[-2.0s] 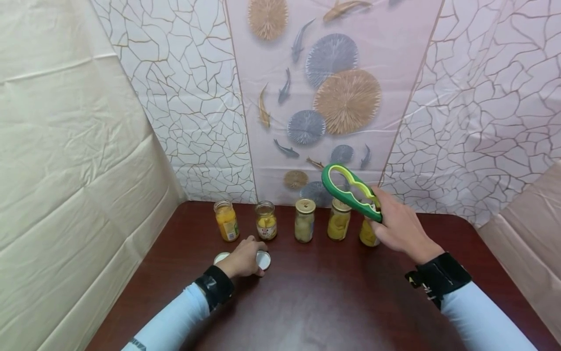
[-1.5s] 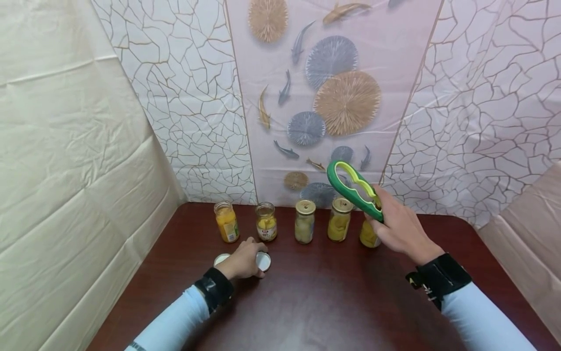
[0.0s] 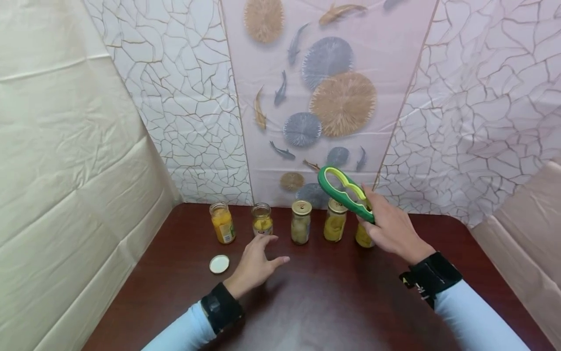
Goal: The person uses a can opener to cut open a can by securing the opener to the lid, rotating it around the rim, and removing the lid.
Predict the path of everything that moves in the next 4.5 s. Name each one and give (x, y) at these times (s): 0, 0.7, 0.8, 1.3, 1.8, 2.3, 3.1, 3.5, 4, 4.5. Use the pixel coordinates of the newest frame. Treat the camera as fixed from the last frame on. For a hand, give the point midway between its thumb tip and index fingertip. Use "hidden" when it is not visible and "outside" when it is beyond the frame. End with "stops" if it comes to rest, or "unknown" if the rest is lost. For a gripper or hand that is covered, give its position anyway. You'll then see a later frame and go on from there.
green jar opener: (347, 193) (345, 192) (344, 193) (344, 193) (345, 196) (346, 194) (334, 199) (314, 216) (312, 220) (312, 224)
glass jar of pale fruit: (301, 227) (301, 227) (301, 227) (301, 225) (301, 224) (300, 226) (303, 237) (308, 239) (309, 242) (310, 245)
gold jar lid: (302, 208) (302, 208) (302, 208) (301, 207) (302, 206) (301, 208) (309, 219) (315, 218) (319, 222) (319, 225)
left hand: (289, 246) (296, 238) (298, 235) (305, 219) (312, 220) (312, 220) (318, 233) (323, 230) (326, 231) (325, 237)
right hand: (364, 200) (363, 198) (363, 199) (364, 201) (364, 204) (365, 201) (353, 205) (339, 218) (337, 221) (340, 226)

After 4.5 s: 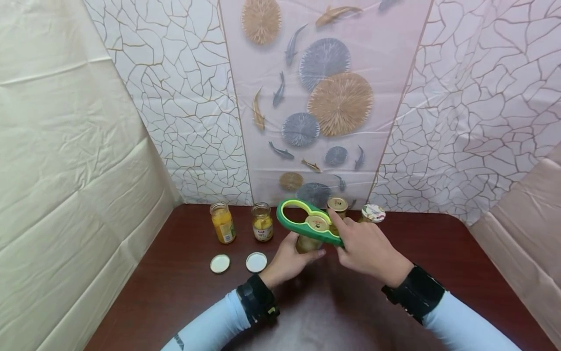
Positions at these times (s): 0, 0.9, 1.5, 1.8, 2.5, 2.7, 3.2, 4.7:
green jar opener: (311, 222) (311, 231) (321, 218) (330, 212) (331, 206) (330, 207) (330, 209) (338, 215)
glass jar of pale fruit: (309, 244) (311, 257) (308, 251) (299, 250) (300, 239) (301, 236) (302, 229) (302, 222)
gold jar lid: (317, 223) (316, 231) (327, 219) (335, 213) (335, 208) (335, 209) (334, 211) (343, 217)
left hand: (324, 235) (327, 248) (319, 247) (312, 246) (312, 237) (313, 233) (313, 224) (300, 234)
right hand: (338, 225) (337, 227) (347, 217) (352, 214) (353, 212) (354, 212) (353, 213) (359, 219)

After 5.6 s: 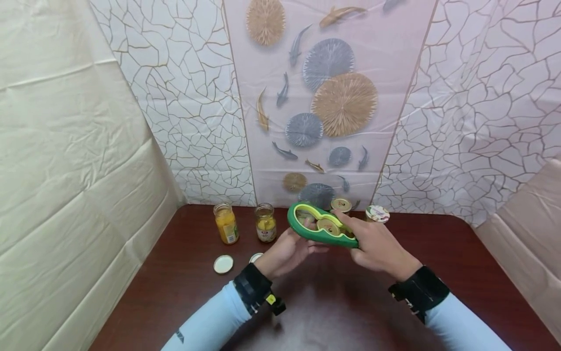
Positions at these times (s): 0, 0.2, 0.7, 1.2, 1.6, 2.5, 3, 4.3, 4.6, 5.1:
green jar opener: (323, 226) (322, 228) (323, 230) (337, 210) (346, 202) (348, 207) (344, 212) (354, 203) (369, 200) (367, 201)
gold jar lid: (328, 227) (327, 230) (328, 232) (315, 241) (308, 252) (303, 263) stops
left hand: (325, 220) (329, 223) (332, 225) (325, 242) (319, 251) (313, 265) (313, 265) (312, 258) (302, 250) (311, 251)
right hand: (347, 226) (346, 230) (348, 231) (362, 215) (367, 208) (370, 213) (362, 218) (376, 210) (388, 207) (390, 208)

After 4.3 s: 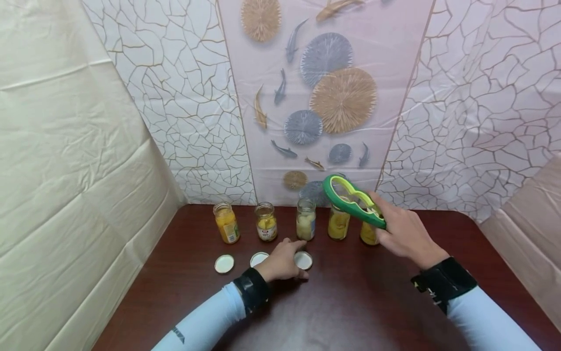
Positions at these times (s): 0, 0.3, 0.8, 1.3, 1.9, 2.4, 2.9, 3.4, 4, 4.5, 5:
green jar opener: (354, 201) (370, 198) (367, 198) (369, 201) (370, 204) (368, 202) (364, 204) (339, 221) (329, 231) (333, 234) (334, 241)
glass jar of yellow fruit: (338, 223) (338, 223) (338, 223) (338, 223) (339, 218) (339, 236) (328, 253) (328, 251) (326, 252) (329, 261) (332, 266)
gold jar lid: (341, 203) (341, 203) (341, 203) (341, 203) (341, 202) (344, 217) (335, 234) (337, 230) (337, 231) (340, 235) (341, 240)
left hand: (312, 257) (303, 249) (311, 250) (343, 230) (350, 215) (352, 231) (341, 245) (343, 242) (342, 244) (346, 248) (346, 254)
right hand: (376, 208) (389, 205) (391, 206) (390, 209) (388, 211) (389, 210) (384, 210) (367, 222) (360, 230) stops

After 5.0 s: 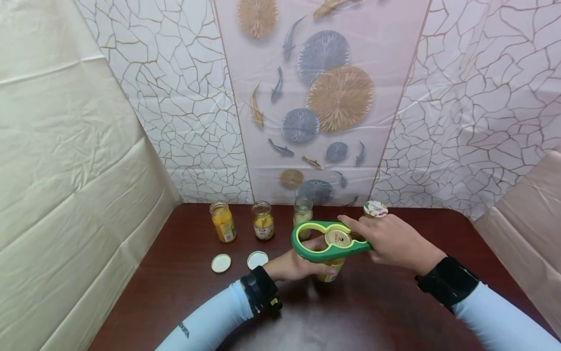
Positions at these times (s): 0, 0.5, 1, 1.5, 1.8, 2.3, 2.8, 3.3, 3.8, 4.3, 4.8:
green jar opener: (331, 240) (358, 216) (377, 211) (381, 214) (384, 216) (376, 221) (372, 221) (369, 223) (358, 228) (347, 239) (346, 239)
glass jar of yellow fruit: (330, 265) (322, 254) (319, 250) (332, 233) (335, 229) (338, 223) stops
gold jar lid: (338, 239) (364, 216) (382, 211) (386, 216) (389, 217) (382, 222) (378, 222) (374, 225) (363, 230) (353, 240) (353, 240)
left hand: (343, 252) (333, 251) (330, 247) (340, 234) (343, 228) (346, 218) (345, 218) (330, 244) (337, 231) (355, 228) (355, 228)
right hand: (358, 229) (382, 216) (401, 216) (405, 219) (407, 220) (400, 222) (396, 224) (392, 225) (382, 228) (373, 235) (372, 232)

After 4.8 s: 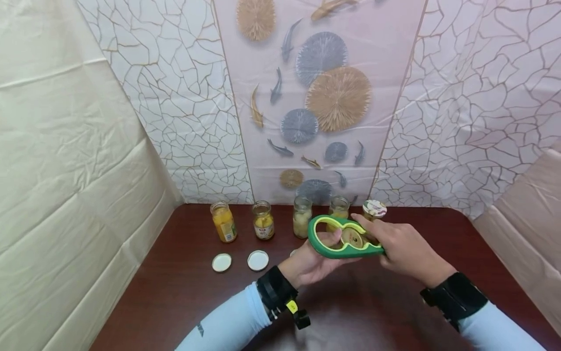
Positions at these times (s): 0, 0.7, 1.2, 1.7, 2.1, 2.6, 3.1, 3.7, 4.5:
green jar opener: (345, 238) (374, 212) (389, 198) (391, 200) (391, 202) (395, 201) (411, 204) (412, 204) (406, 204)
gold jar lid: (352, 238) (320, 234) (336, 258) (337, 257) (337, 257) (333, 256) stops
left hand: (353, 227) (330, 231) (347, 257) (346, 261) (347, 259) (343, 252) (326, 262) (341, 266) (372, 219)
right hand: (371, 230) (399, 217) (413, 205) (416, 208) (414, 211) (416, 209) (431, 212) (432, 213) (428, 213)

